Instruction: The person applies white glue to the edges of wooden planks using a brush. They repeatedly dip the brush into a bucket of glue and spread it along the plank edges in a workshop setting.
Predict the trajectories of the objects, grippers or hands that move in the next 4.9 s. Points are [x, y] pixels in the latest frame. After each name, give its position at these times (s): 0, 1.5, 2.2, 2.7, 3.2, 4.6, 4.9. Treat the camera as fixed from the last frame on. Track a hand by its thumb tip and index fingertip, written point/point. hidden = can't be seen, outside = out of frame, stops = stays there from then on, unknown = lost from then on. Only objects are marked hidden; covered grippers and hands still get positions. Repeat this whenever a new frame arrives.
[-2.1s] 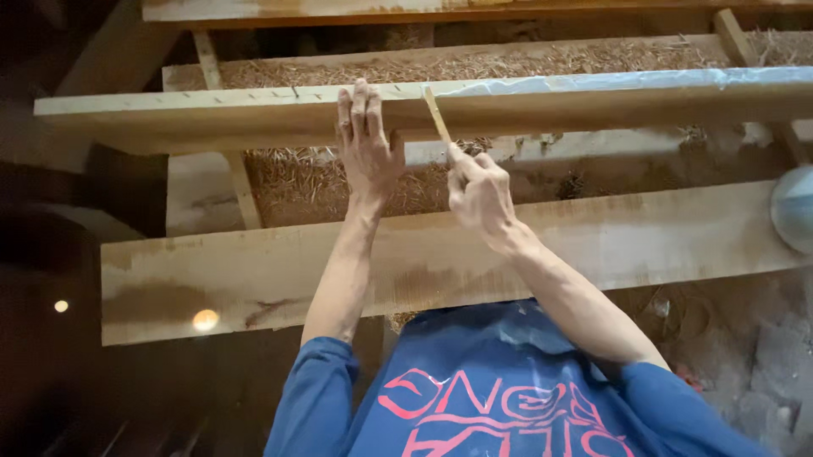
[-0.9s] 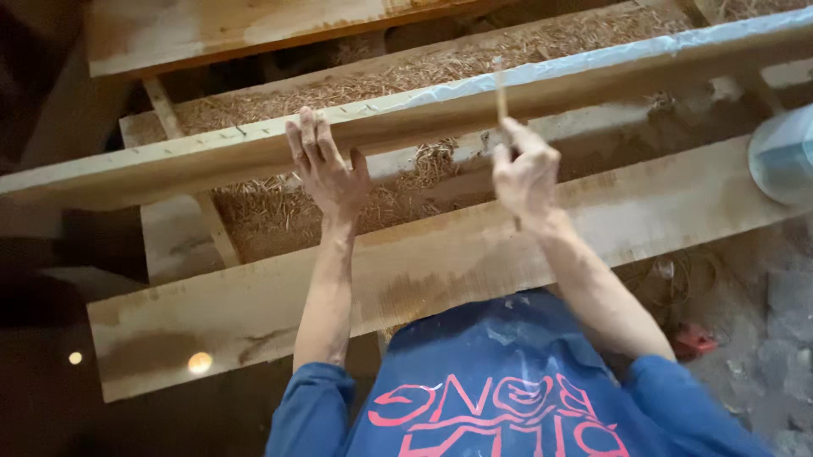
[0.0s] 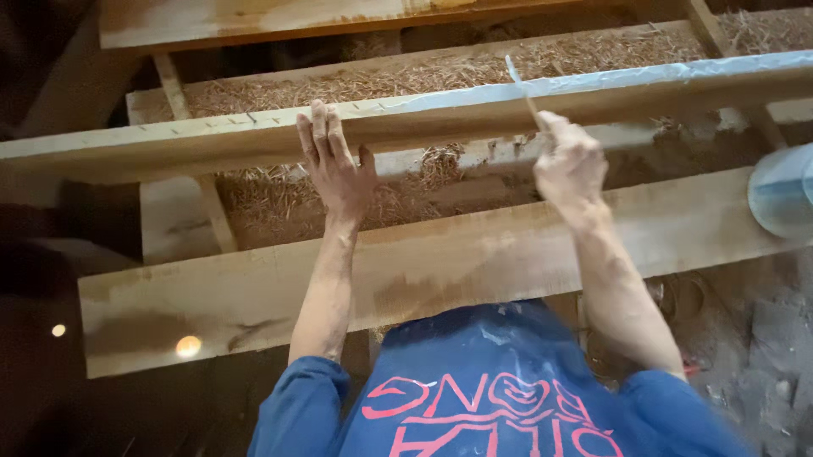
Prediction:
thin wooden glue brush: [528, 102] [444, 115] [484, 138] [452, 122] [540, 118] [558, 119] [677, 69]
left hand: [357, 144]/[329, 112] [340, 149]/[316, 123] [347, 143]/[320, 118] [348, 143]/[320, 115] [368, 137]/[333, 110] [369, 177]/[363, 177] [392, 179]/[381, 182]
right hand: [547, 131]/[543, 112] [493, 133]/[477, 113] [524, 173]/[509, 146] [449, 167]/[451, 131] [554, 160]/[547, 133] [578, 161]/[568, 136] [681, 97]/[673, 79]

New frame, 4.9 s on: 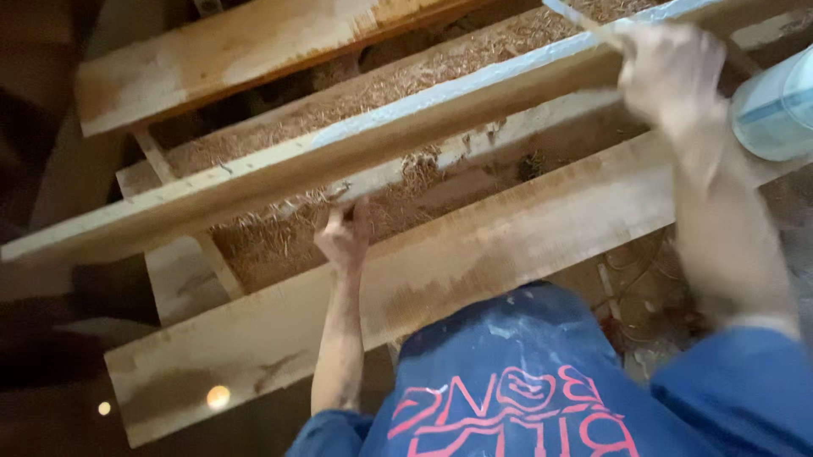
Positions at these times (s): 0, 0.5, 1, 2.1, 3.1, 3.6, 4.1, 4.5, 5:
thin wooden glue brush: [603, 33] [477, 80] [343, 149] [579, 120] outside [592, 74] [286, 173] [272, 172] [296, 146]
left hand: [362, 199]/[353, 203] [378, 235]/[370, 237] [390, 241]/[387, 246] [482, 235]/[473, 228] [599, 174]/[588, 168] [506, 174]/[496, 165] [210, 222]/[204, 215] [199, 206]/[171, 172] [197, 207]/[165, 173]
right hand: [615, 59]/[603, 43] [521, 64]/[510, 68] [385, 151]/[368, 146] [609, 156]/[605, 141] outside [611, 118]/[604, 108] [325, 184]/[317, 176] [312, 179]/[303, 173] [330, 167]/[320, 157]

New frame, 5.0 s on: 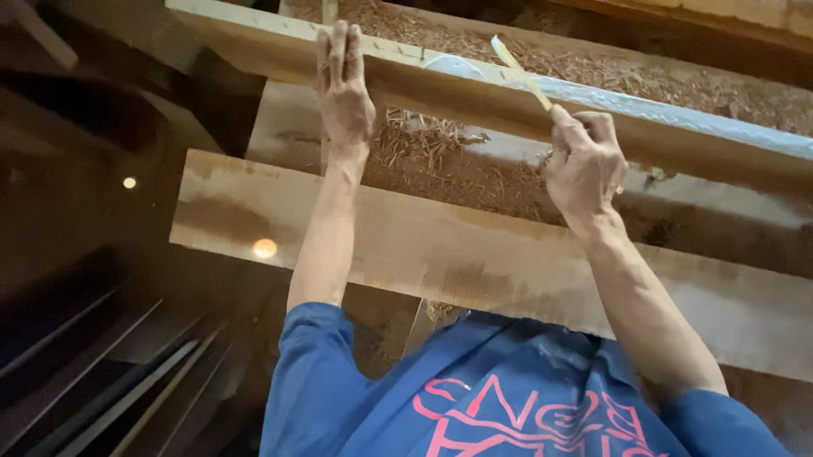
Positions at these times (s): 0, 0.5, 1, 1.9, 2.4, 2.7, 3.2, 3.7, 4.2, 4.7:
thin wooden glue brush: [531, 85] [485, 107] [429, 108] [531, 112] [450, 118] [427, 105] [394, 107] [369, 106] [411, 91] [392, 121]
left hand: [350, 79]/[351, 24] [339, 75]/[347, 21] [338, 86]/[340, 30] [349, 85]/[340, 35] [329, 91]/[332, 41] [311, 93]/[295, 52] [335, 99]/[293, 61] [323, 104]/[305, 58] [306, 101]/[286, 52] [323, 108]/[294, 57]
right hand: [550, 127]/[548, 110] [506, 156]/[509, 134] [458, 162]/[455, 140] [528, 161]/[531, 139] [473, 171]/[469, 153] [449, 158]/[445, 134] [415, 149]/[413, 128] [382, 147]/[380, 128] [422, 149]/[419, 117] [403, 166]/[404, 136]

